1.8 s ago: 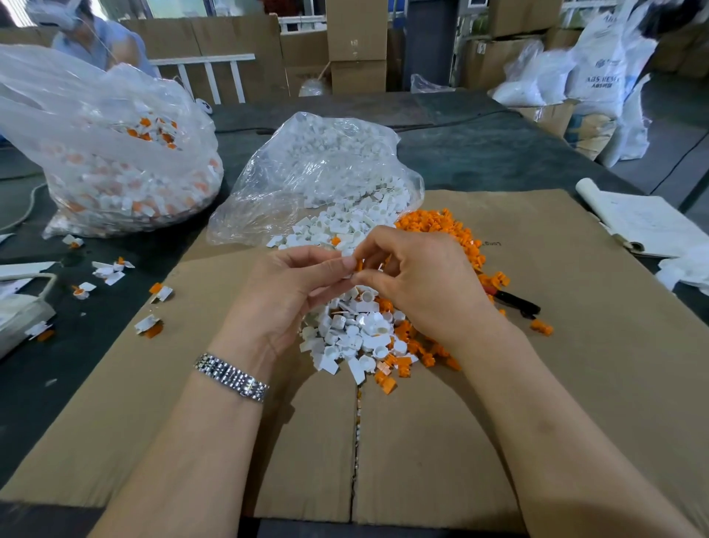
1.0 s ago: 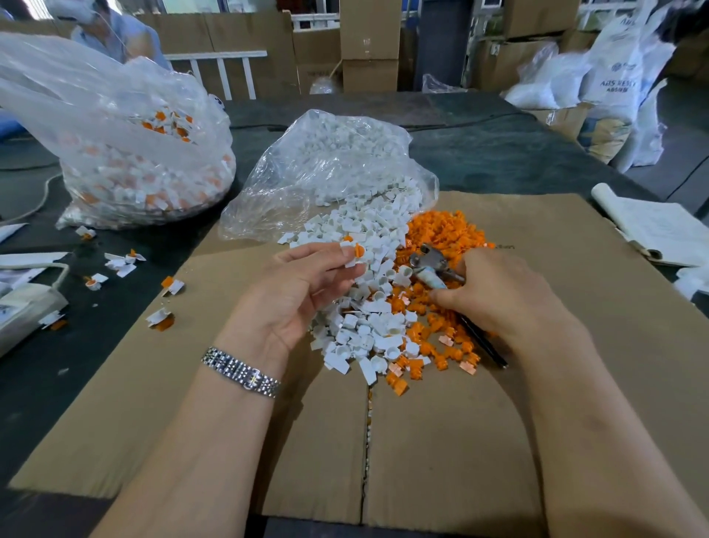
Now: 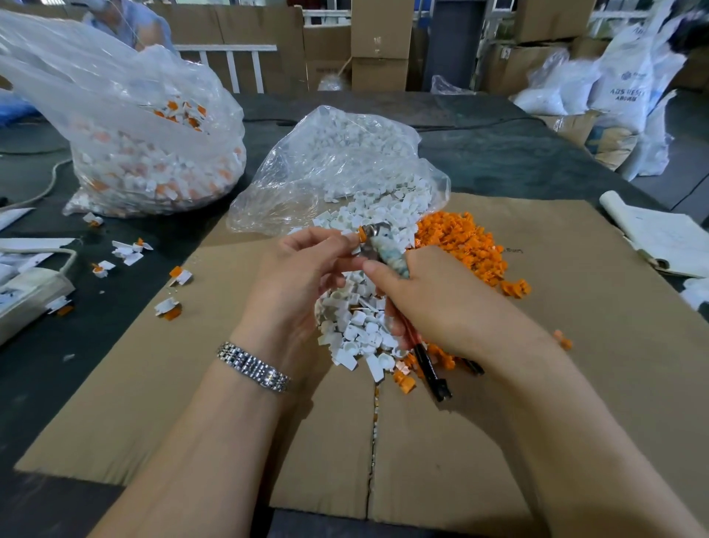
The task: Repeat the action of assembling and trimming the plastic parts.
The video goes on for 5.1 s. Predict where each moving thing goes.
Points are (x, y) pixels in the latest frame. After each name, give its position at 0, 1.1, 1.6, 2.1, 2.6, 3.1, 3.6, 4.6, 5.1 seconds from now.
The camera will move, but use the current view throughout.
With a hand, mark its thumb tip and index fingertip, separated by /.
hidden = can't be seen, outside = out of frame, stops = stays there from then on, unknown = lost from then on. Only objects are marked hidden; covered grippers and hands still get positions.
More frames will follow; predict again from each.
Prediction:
pliers with red and black handles: (395, 270) (465, 267) (462, 279) (552, 318) stops
white and orange plastic clip: (360, 236) hidden hidden (228, 282) stops
white plastic piece: hidden hidden hidden (350, 248) (393, 269) (391, 261) (387, 258) (390, 256) (382, 255)
orange plastic piece: hidden hidden hidden hidden (417, 246) (396, 248) (394, 250) (395, 258) (388, 257)
left hand: (359, 243)/(353, 240) (291, 264)/(306, 265) (296, 248)/(298, 242) (345, 258)/(349, 236) (383, 264)/(395, 259) (380, 250)/(399, 245) (385, 256)/(397, 240) (389, 260)/(387, 257) (386, 260)/(379, 254)
right hand: (358, 260)/(385, 298) (439, 276)/(477, 274) (430, 276)/(439, 265) (425, 293)/(422, 287) (419, 249)/(421, 239) (401, 247)/(401, 249) (395, 256)/(403, 260) (397, 263)/(394, 241) (410, 262)/(422, 235)

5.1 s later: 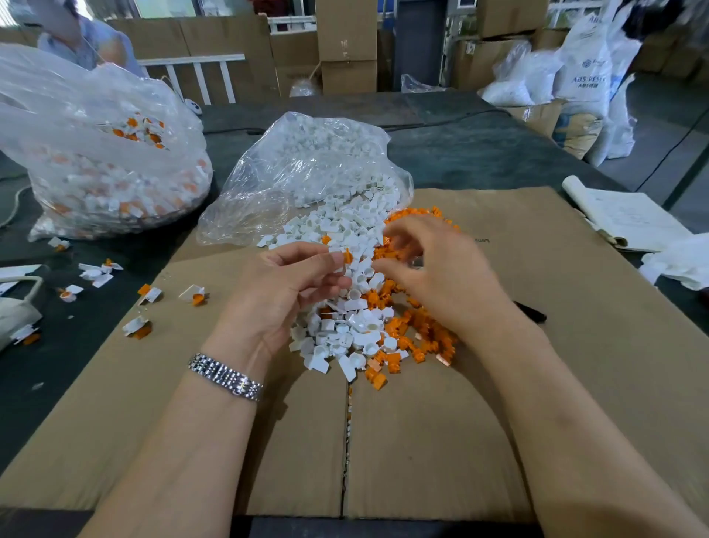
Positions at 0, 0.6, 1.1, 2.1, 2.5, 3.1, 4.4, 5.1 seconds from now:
pliers with red and black handles: (528, 312) (447, 228) (366, 265) (402, 237) (420, 266) (510, 305) stops
white plastic piece: (339, 256) (326, 245) (323, 240) (173, 241) (116, 241) stops
orange plastic piece: (348, 257) (337, 246) (333, 238) hidden hidden hidden hidden hidden
white plastic piece: hidden hidden hidden hidden hidden (287, 264) (341, 257) (345, 261)
left hand: (346, 261)/(339, 255) (333, 249)/(331, 245) (329, 245)/(322, 243) (235, 241)/(231, 237) (302, 314)/(316, 292) (303, 260)/(310, 255) (347, 266)/(345, 241) (344, 266)/(347, 255)
right hand: (371, 261)/(383, 233) (434, 233)/(453, 267) (346, 256)/(357, 288) (382, 242)/(405, 247) (402, 274)/(433, 257) (387, 294)/(406, 293) (355, 264)/(358, 243) (356, 268)/(355, 246)

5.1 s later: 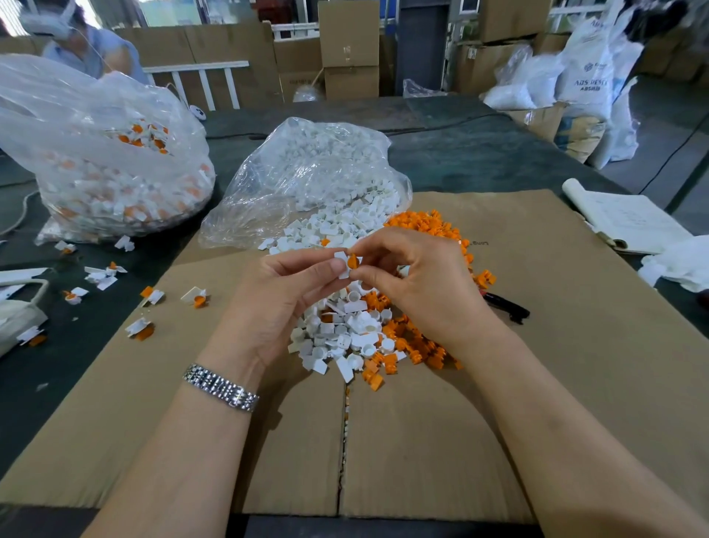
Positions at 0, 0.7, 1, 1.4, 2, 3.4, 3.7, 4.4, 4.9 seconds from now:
pliers with red and black handles: (504, 305) (422, 279) (421, 257) (375, 267) (343, 278) (409, 270) (495, 300) stops
white plastic piece: (342, 263) (329, 260) (321, 257) (314, 247) (317, 255) hidden (206, 317) stops
orange plastic piece: (353, 262) (339, 260) (329, 256) (323, 245) (326, 253) hidden hidden (215, 313) (215, 313)
left hand: (342, 268)/(346, 257) (333, 262)/(329, 258) (327, 256)/(323, 253) (321, 250)/(317, 248) (326, 259)/(322, 258) (280, 245)/(279, 249) (306, 256)/(303, 250) (348, 278)/(344, 249) (350, 286)/(351, 226)
right hand: (354, 269)/(353, 248) (411, 288)/(449, 292) (424, 261)/(448, 282) (380, 287)/(386, 304) (331, 280)/(366, 311) (394, 268)/(412, 252) (373, 294)/(376, 289) (370, 252)/(369, 249) (351, 262)/(350, 265)

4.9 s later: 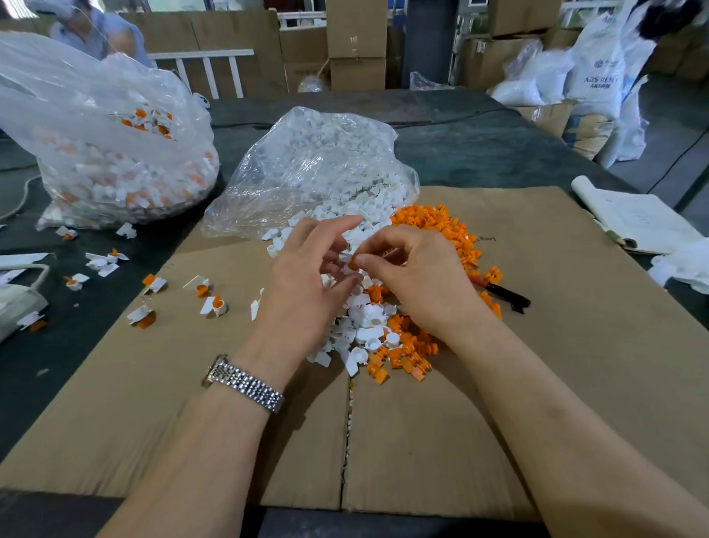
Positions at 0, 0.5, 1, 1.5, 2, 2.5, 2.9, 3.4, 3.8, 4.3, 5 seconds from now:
pliers with red and black handles: (501, 293) (501, 293) (501, 293) (501, 293) (501, 293) (501, 293) (430, 267) (432, 234) (374, 265) (358, 269) (420, 252)
white plastic piece: (346, 260) (353, 239) (356, 254) (347, 249) (350, 252) (351, 250) (343, 248) (326, 237) (320, 236) (325, 244) (274, 247)
orange plastic piece: (367, 251) (361, 252) (359, 248) (357, 245) (362, 249) (361, 253) (352, 252) (340, 240) (335, 237) (337, 243) hidden
left hand: (356, 279)/(359, 217) (351, 259)/(344, 227) (364, 267)/(352, 256) (350, 261)/(354, 234) (360, 257)/(358, 237) (353, 263)/(355, 250) (346, 259)/(348, 252) (334, 246)/(335, 241) (331, 244)/(329, 240) (332, 252)/(331, 250) (257, 273)/(264, 268)
right hand: (358, 254)/(356, 257) (369, 245)/(367, 244) (362, 246)/(368, 253) (367, 251)/(357, 233) (364, 260)/(359, 241) (364, 258)/(357, 238) (405, 264)/(435, 246) (423, 250)/(436, 260) (376, 277)/(375, 305) (334, 268)/(372, 305) (406, 264)/(441, 262)

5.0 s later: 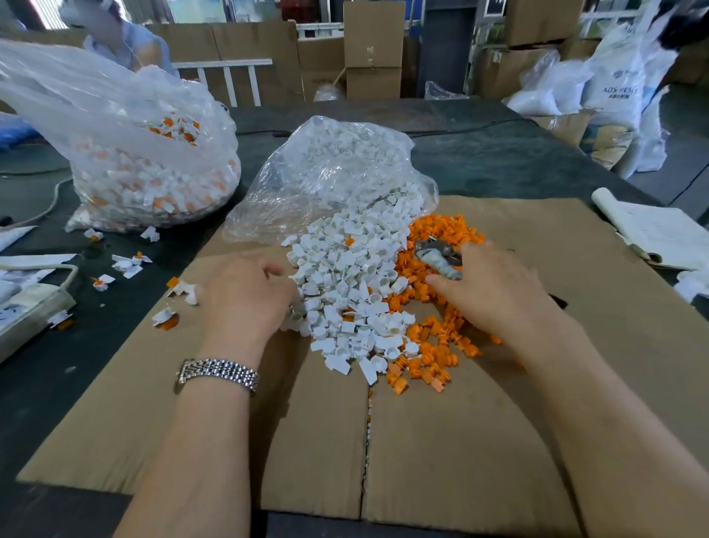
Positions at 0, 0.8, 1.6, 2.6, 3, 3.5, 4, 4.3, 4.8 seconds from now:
pliers with red and black handles: (443, 263) (539, 310) (539, 310) (539, 310) (539, 310) (539, 310) (443, 279) (444, 281) (404, 272)
white plastic piece: (300, 255) (245, 257) stops
white plastic piece: hidden hidden (379, 263) (377, 257) (378, 261) (382, 267) (371, 263) (358, 249) (349, 245)
orange plastic piece: hidden hidden hidden (389, 256) (390, 262) (390, 266) (378, 261) (368, 252) (354, 243)
left hand: (279, 279)/(285, 274) (317, 259)/(319, 269) (367, 274)/(373, 266) (376, 268)/(376, 248) (375, 271)/(380, 258) (378, 273)/(374, 273) (370, 263)/(367, 260) (363, 255)/(360, 256) (353, 245)/(348, 248)
right hand: (426, 274)/(461, 273) (394, 305)/(384, 296) (389, 263)/(387, 259) (390, 269)/(383, 245) (389, 269)/(386, 250) (385, 273)/(385, 253) (416, 277)/(439, 252) (437, 291)/(466, 294) (390, 290)/(401, 308)

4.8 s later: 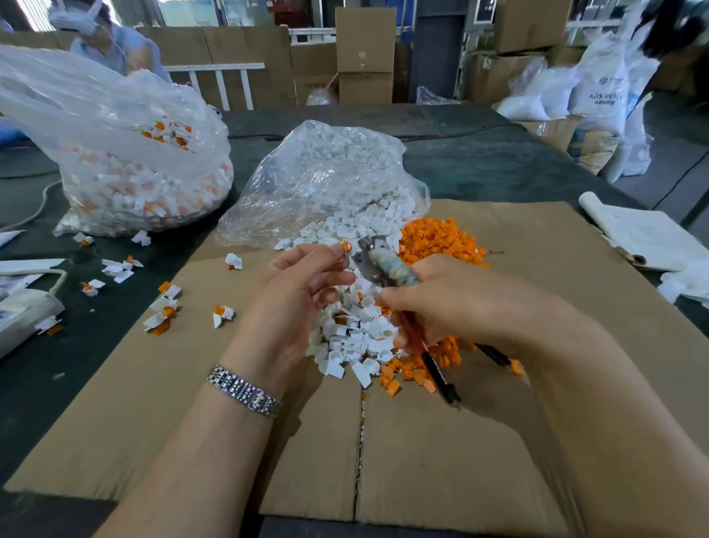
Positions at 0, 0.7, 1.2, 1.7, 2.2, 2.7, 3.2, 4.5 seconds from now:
pliers with red and black handles: (394, 275) (386, 278) (446, 259) (431, 278) (528, 320) stops
white plastic piece: (340, 249) (346, 255) (256, 277) (175, 297) stops
orange plastic piece: (346, 246) (355, 254) (260, 279) (175, 301) stops
white plastic piece: hidden hidden hidden hidden hidden (343, 266) (362, 270) (365, 269)
left hand: (345, 249)/(340, 252) (351, 259)/(351, 267) (244, 255)/(244, 249) (298, 288)/(298, 285) (311, 264)/(307, 258) (337, 272)/(347, 258) (358, 275)/(372, 259) (364, 274)/(369, 269)
right hand: (381, 293)/(393, 310) (354, 281)/(384, 314) (425, 267)/(459, 283) (409, 287)/(445, 285) (393, 303)/(393, 293) (404, 275)/(404, 273) (382, 263)/(382, 260) (377, 277)/(378, 256)

